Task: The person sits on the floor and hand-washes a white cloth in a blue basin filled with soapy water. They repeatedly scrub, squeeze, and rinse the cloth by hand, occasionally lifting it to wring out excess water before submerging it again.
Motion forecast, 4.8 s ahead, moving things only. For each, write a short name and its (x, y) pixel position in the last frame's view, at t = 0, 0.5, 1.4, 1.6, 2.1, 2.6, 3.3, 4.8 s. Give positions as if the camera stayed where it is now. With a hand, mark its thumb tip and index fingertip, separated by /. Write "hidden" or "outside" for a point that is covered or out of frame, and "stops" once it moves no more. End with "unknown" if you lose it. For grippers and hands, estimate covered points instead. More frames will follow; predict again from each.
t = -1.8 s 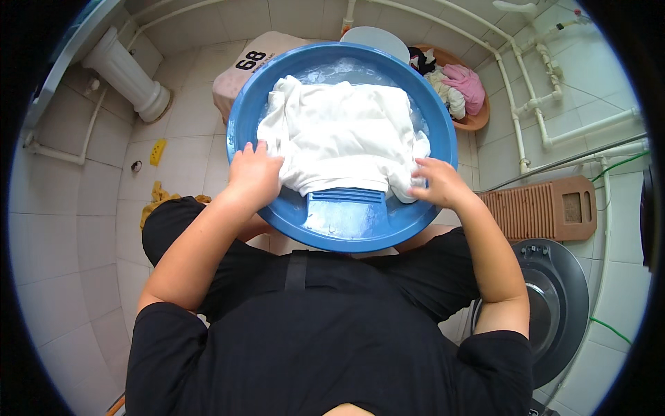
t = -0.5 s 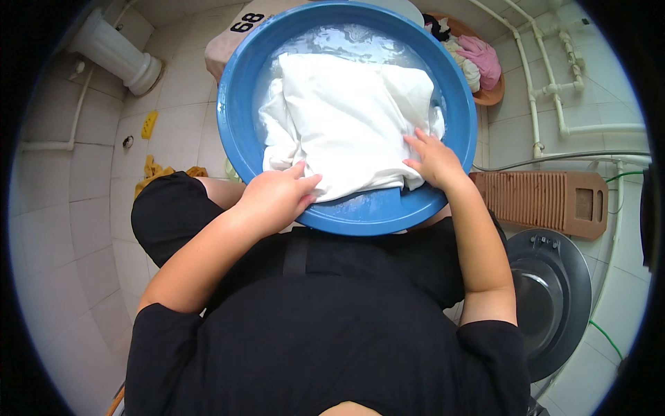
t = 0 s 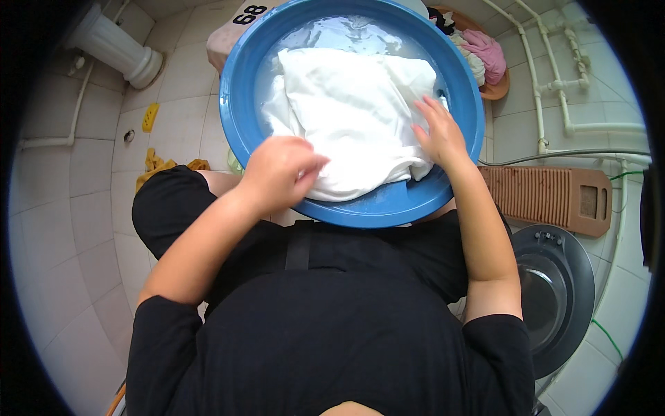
white cloth garment: (355, 122) (364, 129) (357, 137) (356, 134) (356, 131) (361, 128) (360, 125) (357, 118)
left hand: (313, 166)/(324, 158) (312, 177)/(318, 171) (303, 111)/(296, 103) (302, 111)/(304, 111) (289, 103)/(298, 102) (298, 103)/(308, 104) (296, 105)/(305, 103) (301, 113)/(307, 103)
right hand: (414, 130)/(417, 104) (430, 172)/(425, 165) (353, 109)/(341, 96) (346, 106)/(345, 86) (355, 109)/(346, 90) (395, 78)/(396, 75) (360, 80)/(367, 76) (322, 97)/(321, 79)

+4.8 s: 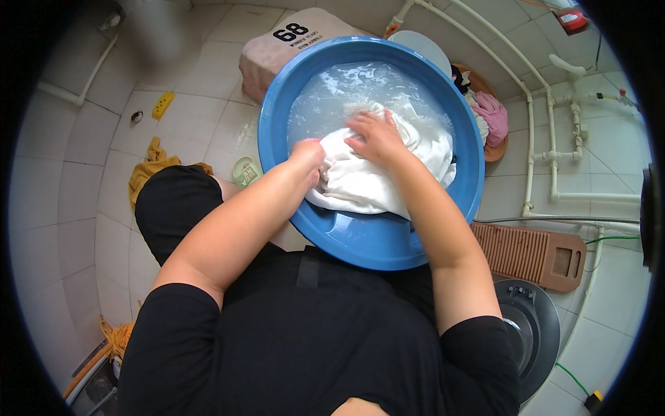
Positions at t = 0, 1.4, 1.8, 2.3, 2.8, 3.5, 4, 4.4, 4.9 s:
white cloth garment: (376, 166) (387, 162) (389, 172) (372, 173) (394, 181) (374, 166) stops
left hand: (326, 149)/(333, 140) (370, 196)/(354, 190) (369, 176)/(361, 158) (370, 143)/(349, 122) (365, 121)/(375, 130) (363, 121)/(357, 114) (360, 117)/(372, 127) (364, 113)/(377, 127) (371, 126)/(370, 126)
right hand: (351, 139)/(352, 122) (403, 170)/(410, 150) (415, 165)/(424, 155) (386, 144)/(407, 137) (348, 158)/(355, 139) (382, 136)/(392, 125) (373, 129)/(381, 123) (407, 129)/(416, 124) (403, 140)/(415, 131)

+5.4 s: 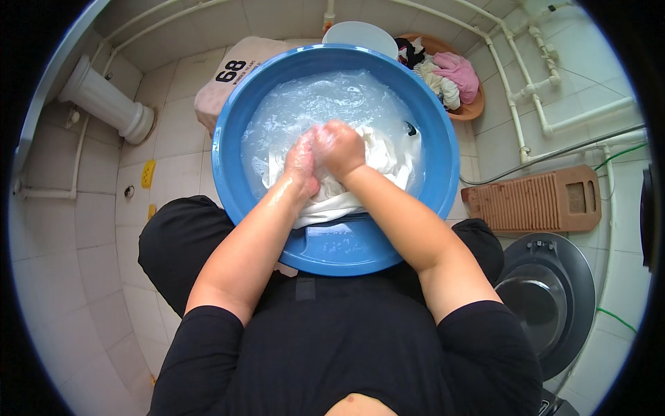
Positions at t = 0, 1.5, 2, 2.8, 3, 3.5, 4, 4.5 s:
left hand: (308, 133)/(320, 137) (303, 128)/(324, 128) (329, 161)/(324, 142) (316, 131)/(310, 117) (303, 121)/(311, 120) (302, 132)/(322, 139) (303, 136)/(308, 137) (301, 123)/(325, 129)
right hand: (311, 138)/(319, 142) (334, 121)/(346, 124) (384, 145)/(383, 146) (345, 139)/(348, 120) (297, 192)/(290, 178) (296, 164)/(300, 159) (359, 132)/(370, 134) (287, 189)/(293, 183)

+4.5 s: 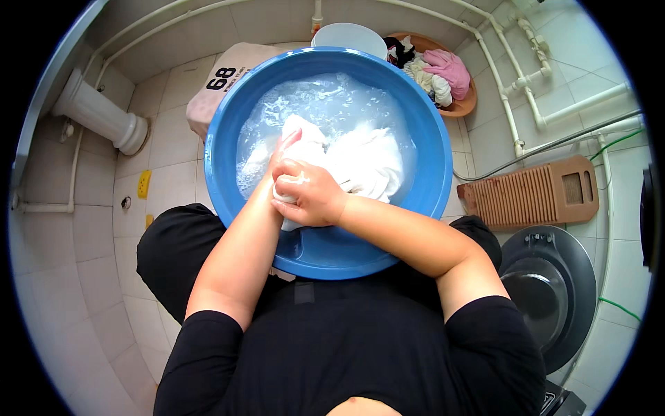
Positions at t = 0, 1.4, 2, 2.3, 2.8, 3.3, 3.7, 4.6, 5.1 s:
white cloth garment: (335, 170) (316, 161) (317, 168) (303, 168) (306, 169) (327, 168) (307, 171) (318, 167) (313, 168)
left hand: (291, 128)/(316, 132) (343, 170)/(342, 148) (335, 149)/(335, 151) (298, 131)/(316, 133) (295, 136)/(305, 144) (307, 135)/(316, 138) (300, 130)/(317, 132) (296, 135)/(312, 137) (308, 135)/(314, 133)
right hand: (279, 195)/(286, 188) (359, 128)/(365, 113) (359, 136)/(358, 129) (280, 193)/(285, 180) (294, 169)/(300, 173) (371, 146)/(380, 147) (298, 177)/(308, 173) (354, 126)/(363, 134) (363, 115)/(347, 120)

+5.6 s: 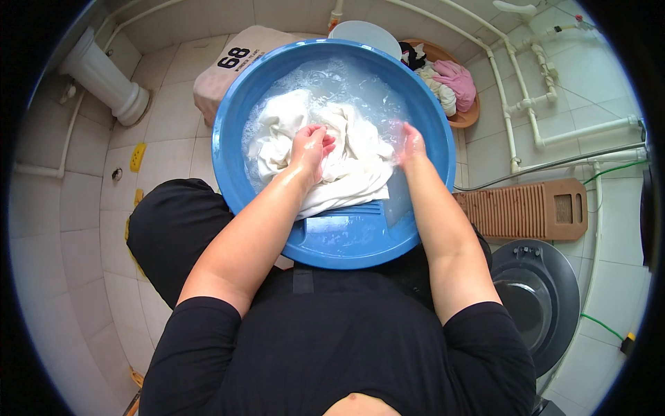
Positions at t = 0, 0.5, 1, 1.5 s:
left hand: (325, 127)/(326, 126) (332, 156)/(307, 129) (325, 154)/(308, 150) (325, 157)/(319, 130)
right hand: (403, 123)/(390, 122) (392, 129)/(387, 132) (383, 139)/(390, 138) (361, 145)/(370, 141)

